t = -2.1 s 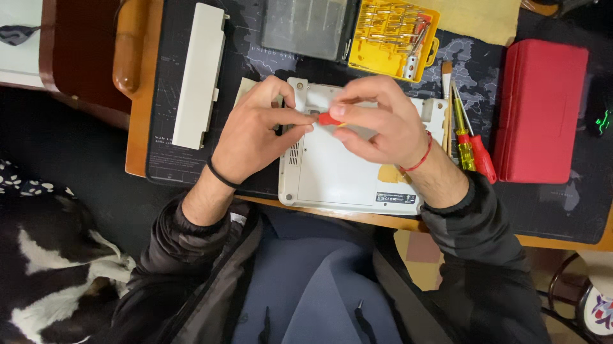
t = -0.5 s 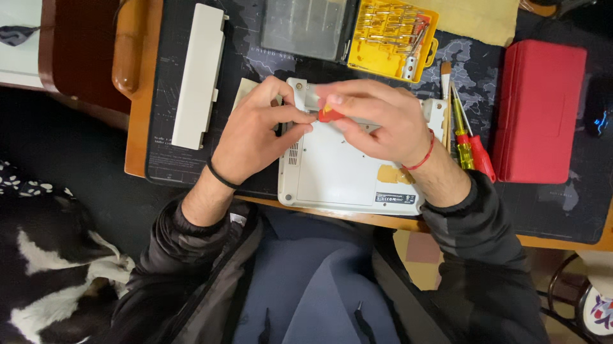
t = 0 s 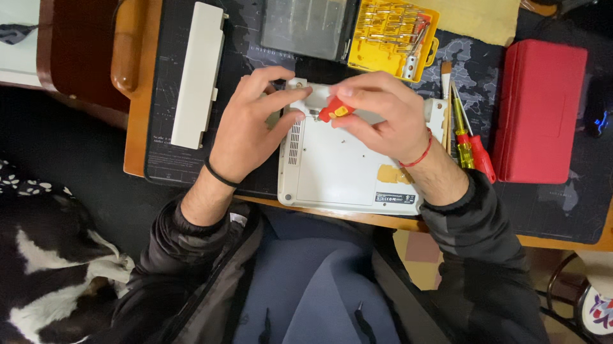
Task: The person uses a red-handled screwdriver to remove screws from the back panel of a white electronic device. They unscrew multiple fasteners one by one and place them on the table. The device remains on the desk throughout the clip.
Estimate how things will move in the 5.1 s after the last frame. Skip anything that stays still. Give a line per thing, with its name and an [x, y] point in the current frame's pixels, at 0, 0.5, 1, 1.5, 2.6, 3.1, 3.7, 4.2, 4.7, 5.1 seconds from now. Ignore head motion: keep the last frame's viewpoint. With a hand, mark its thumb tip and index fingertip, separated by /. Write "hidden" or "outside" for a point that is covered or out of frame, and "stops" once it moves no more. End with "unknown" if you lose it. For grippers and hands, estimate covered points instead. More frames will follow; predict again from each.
red and yellow precision screwdriver: [335, 110] [335, 111] [332, 112] [330, 111] [331, 111] [328, 113] [333, 110] [325, 113] [324, 116] [321, 118]
right hand: [336, 118]/[340, 95] [332, 121]/[340, 95] [333, 123]/[336, 92] [336, 124]/[334, 98] [324, 126]/[336, 98] [345, 120]/[331, 106] [324, 120]/[338, 96] [326, 130]/[332, 103] [329, 121]/[316, 110] [326, 126]/[307, 113]

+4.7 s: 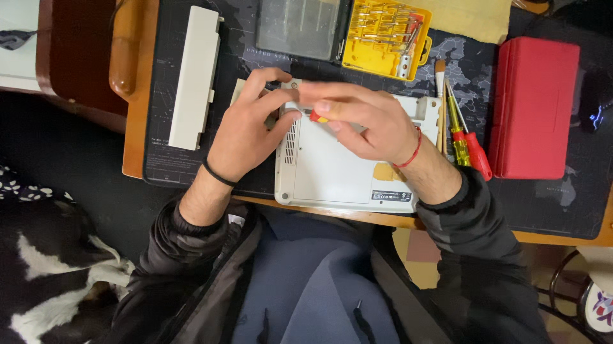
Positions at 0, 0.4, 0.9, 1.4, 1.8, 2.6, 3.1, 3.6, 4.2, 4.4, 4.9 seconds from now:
red and yellow precision screwdriver: [319, 116] [316, 117] [319, 116] [327, 107] [327, 107] [329, 107] [329, 107] [324, 111] [329, 108] [325, 111] [322, 108]
right hand: [325, 121]/[311, 110] [322, 125]/[302, 113] [327, 119]/[312, 104] [327, 118]/[330, 96] [325, 114]/[330, 97] [326, 117]/[331, 96] [322, 130]/[333, 94] [326, 119]/[322, 104] [324, 118]/[331, 98] [321, 124]/[323, 101] [326, 113]/[322, 93]

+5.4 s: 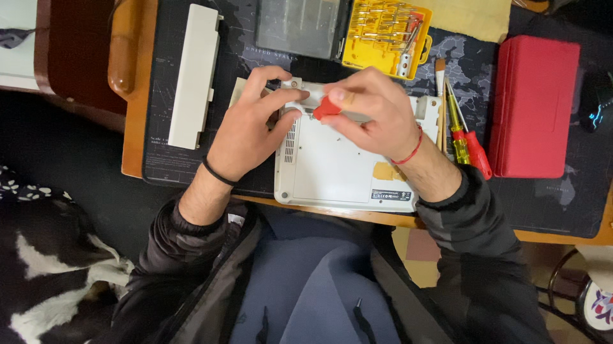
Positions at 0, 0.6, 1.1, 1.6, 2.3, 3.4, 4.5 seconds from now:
red and yellow precision screwdriver: [327, 108] [374, 91] [373, 76] [419, 105] [398, 121] [403, 119] [413, 116]
left hand: [295, 111]/[304, 95] [285, 110]/[308, 111] [292, 113]/[311, 120] [285, 104]/[306, 105] [330, 137]/[329, 134] [331, 127]/[337, 132] [357, 145]/[355, 151]
right hand: [327, 113]/[328, 95] [371, 90]/[393, 68] [369, 79]/[395, 47] [414, 109]/[437, 81] [394, 126]/[404, 110] [400, 125]/[415, 108] [410, 120]/[423, 103]

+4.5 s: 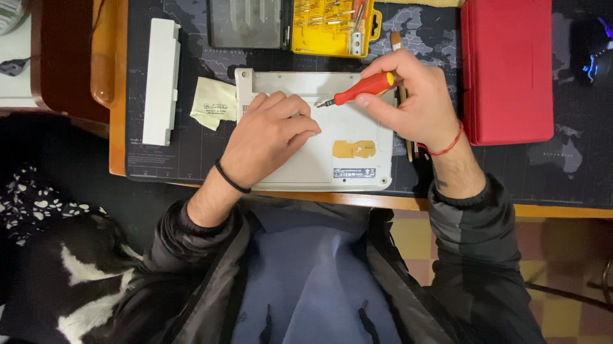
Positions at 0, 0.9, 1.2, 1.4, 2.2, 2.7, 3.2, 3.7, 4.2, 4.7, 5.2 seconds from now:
red and yellow precision screwdriver: [361, 90] [363, 90] [363, 90] [363, 90] [369, 100] [356, 114] [350, 124] [348, 127] [347, 126] [345, 124] [337, 119]
left hand: [315, 127]/[313, 134] [303, 121]/[308, 132] [302, 120]/[308, 133] [309, 128]/[310, 132] [316, 129]/[306, 137] [315, 129]/[307, 137] [314, 130]/[312, 133] [314, 132]/[312, 134] [313, 132]/[312, 132] stops
right hand: [358, 95]/[368, 76] [360, 95]/[369, 75] [359, 95]/[370, 76] [360, 96]/[369, 76] [364, 101]/[369, 82] [353, 118]/[353, 103] [347, 128]/[345, 117] [345, 128]/[344, 121] [345, 128]/[344, 123] [340, 129]/[335, 114] [328, 129]/[326, 100]

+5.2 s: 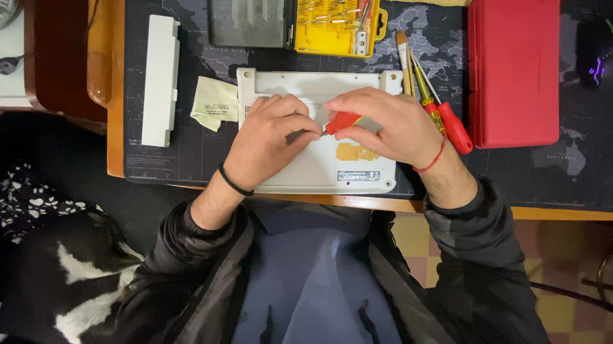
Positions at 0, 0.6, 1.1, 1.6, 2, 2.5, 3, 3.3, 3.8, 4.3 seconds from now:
red and yellow precision screwdriver: [343, 121] [338, 124] [337, 122] [331, 125] [334, 120] [334, 121] [337, 122] [338, 123] stops
right hand: [333, 131]/[332, 102] [328, 132]/[326, 104] [328, 129]/[332, 100] [323, 136]/[326, 105] [328, 132]/[334, 101] [324, 132]/[331, 100] [327, 135]/[339, 107] [328, 135]/[340, 110] [329, 133]/[336, 105] [328, 138]/[338, 116]

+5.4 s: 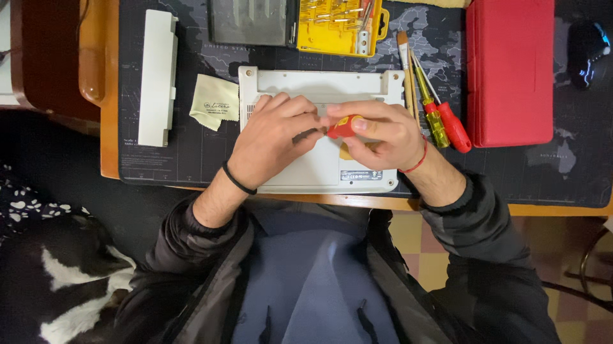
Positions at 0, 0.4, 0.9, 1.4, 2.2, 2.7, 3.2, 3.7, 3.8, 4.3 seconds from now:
red and yellow precision screwdriver: [344, 126] [343, 129] [340, 133] [341, 128] [336, 132] [329, 127] [331, 125] [328, 126] stops
left hand: [314, 128]/[319, 131] [314, 128]/[318, 132] [313, 125]/[317, 133] [305, 117]/[307, 122] [309, 119]/[308, 122] [306, 119]/[306, 122] [302, 114]/[306, 116] stops
right hand: [342, 135]/[350, 126] [336, 139]/[354, 124] [334, 142]/[344, 132] [342, 134]/[342, 126] [333, 141]/[334, 123] [325, 139]/[321, 115] [330, 135]/[322, 114] [328, 135]/[317, 116] [332, 131]/[319, 121] [333, 133]/[322, 123]

